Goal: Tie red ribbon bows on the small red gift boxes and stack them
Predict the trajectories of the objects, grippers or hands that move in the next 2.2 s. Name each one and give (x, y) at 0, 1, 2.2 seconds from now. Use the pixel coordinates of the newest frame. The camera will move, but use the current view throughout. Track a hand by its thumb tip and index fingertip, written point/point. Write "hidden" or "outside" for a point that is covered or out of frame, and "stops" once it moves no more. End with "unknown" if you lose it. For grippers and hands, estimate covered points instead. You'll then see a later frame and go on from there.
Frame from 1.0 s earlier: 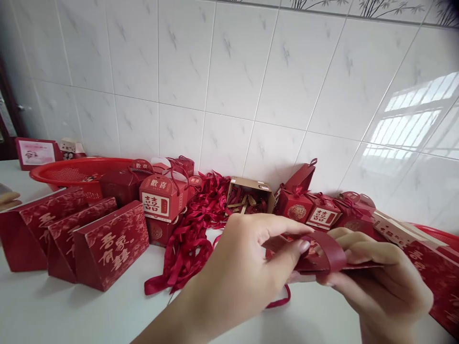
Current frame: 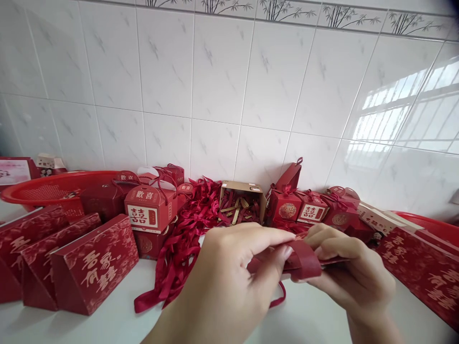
red triangular gift box: (290, 258) (302, 237) (293, 257)
short red ribbon strap: (304, 259) (317, 291) (310, 260)
left hand: (285, 254)/(307, 241) (288, 253)/(321, 269) (274, 234)/(296, 242)
right hand: (299, 274)/(317, 264) (311, 260)/(309, 248) (294, 254)/(291, 231)

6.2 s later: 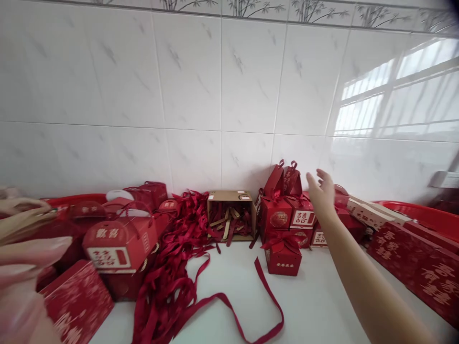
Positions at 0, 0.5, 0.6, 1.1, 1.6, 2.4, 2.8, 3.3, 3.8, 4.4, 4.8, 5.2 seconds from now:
red triangular gift box: (75, 304) outside outside (227, 320) (231, 323) (219, 343) (216, 343) outside outside stops
short red ribbon strap: hidden hidden hidden hidden hidden hidden hidden hidden (226, 244) (247, 237) (320, 292) (274, 299)

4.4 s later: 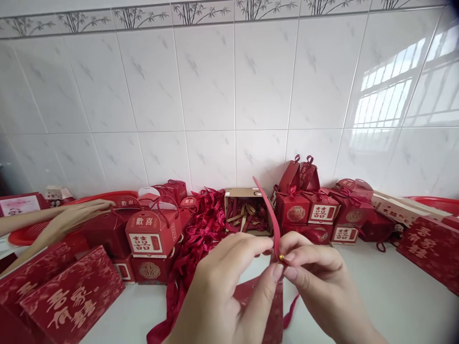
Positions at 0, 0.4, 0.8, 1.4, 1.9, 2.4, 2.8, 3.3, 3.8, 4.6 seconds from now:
red triangular gift box: (262, 311) (262, 311) (262, 311) (262, 311) (262, 311) (260, 280) (287, 243) (286, 254) (292, 272) (295, 296)
short red ribbon strap: (271, 215) (344, 258) (300, 264) (328, 320) (320, 314) (365, 314) (316, 303) (322, 303) (297, 254) (263, 235)
left hand: (274, 267)/(284, 252) (271, 267)/(294, 261) (267, 270)/(279, 284) (256, 256)/(271, 262) (261, 249)/(266, 221) (241, 260)/(249, 226) (267, 235)/(270, 225) (268, 243)/(281, 239) (251, 243)/(253, 235) (247, 246)/(273, 238)
right hand: (283, 273)/(289, 269) (287, 267)/(288, 249) (287, 297)/(286, 272) (282, 272)/(292, 271) (290, 258)/(291, 259) (317, 250)/(316, 251) (295, 242)/(287, 238) (297, 241)/(292, 243) (282, 243)/(296, 241) (271, 255)/(284, 256)

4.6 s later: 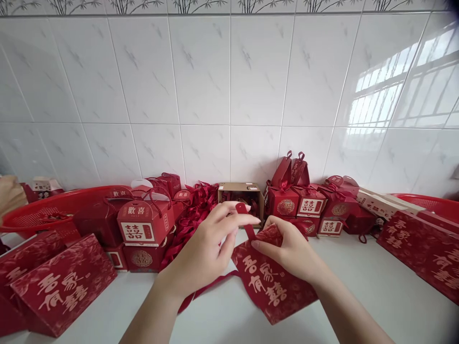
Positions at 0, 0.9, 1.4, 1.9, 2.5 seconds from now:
red triangular gift box: (274, 275) (262, 278) (257, 279) (275, 239) (286, 239)
short red ribbon strap: (247, 222) (255, 239) (257, 257) (267, 275) (279, 288)
left hand: (233, 232)/(257, 224) (256, 243)/(263, 234) (257, 252)/(271, 242) (255, 267)/(279, 262) (255, 273)/(284, 265)
right hand: (256, 241)/(267, 241) (263, 257)/(275, 248) (263, 264)/(275, 255) (276, 255)/(293, 260) (287, 272)/(307, 286)

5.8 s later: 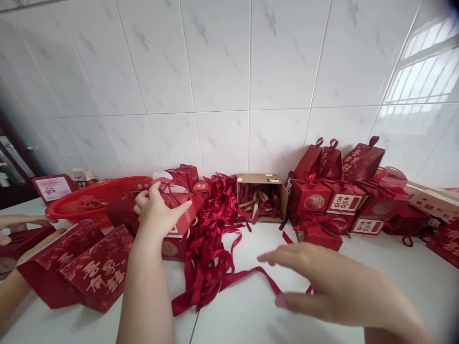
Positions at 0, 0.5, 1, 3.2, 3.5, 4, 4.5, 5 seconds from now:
red triangular gift box: (99, 269) (125, 281) (164, 298) (194, 216) (238, 229) (260, 247) stops
gold ribbon strap: hidden hidden hidden (258, 201) (269, 209) (301, 313) (314, 319) (284, 289)
right hand: (281, 301)/(259, 264) outside/(286, 291) (301, 333)/(272, 271) (264, 200)/(265, 201) (286, 210)/(285, 208) (311, 272)/(303, 278) (315, 281)/(311, 287) (303, 250)/(305, 249)

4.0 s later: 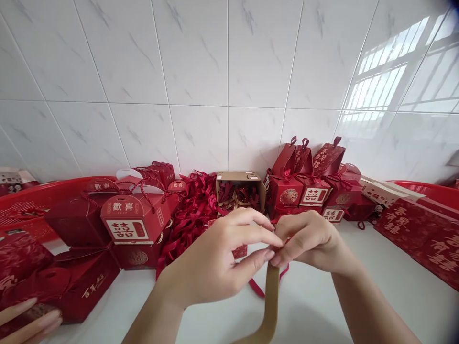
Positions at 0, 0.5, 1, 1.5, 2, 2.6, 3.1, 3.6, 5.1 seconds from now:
red triangular gift box: (233, 244) (233, 244) (233, 244) (233, 244) (230, 228) (258, 227) (268, 241) (268, 241) (261, 235)
gold ribbon strap: (271, 306) (283, 309) (255, 284) (245, 265) (251, 258) (257, 265) (237, 202) (243, 214) (249, 250)
left hand: (268, 254)/(287, 253) (273, 256)/(286, 266) (263, 229)/(271, 233) (249, 219)/(253, 215) (225, 217)/(224, 219) (256, 217)/(256, 219) (259, 215)/(257, 216) (239, 202)/(237, 197) (263, 244)/(278, 243)
right hand: (281, 263)/(273, 270) (285, 271)/(280, 278) (275, 242)/(274, 240) (263, 234)/(260, 234) (267, 225)/(267, 225) (266, 219)/(265, 216) (270, 209)/(278, 199) (262, 219)/(270, 217) (274, 245)/(285, 241)

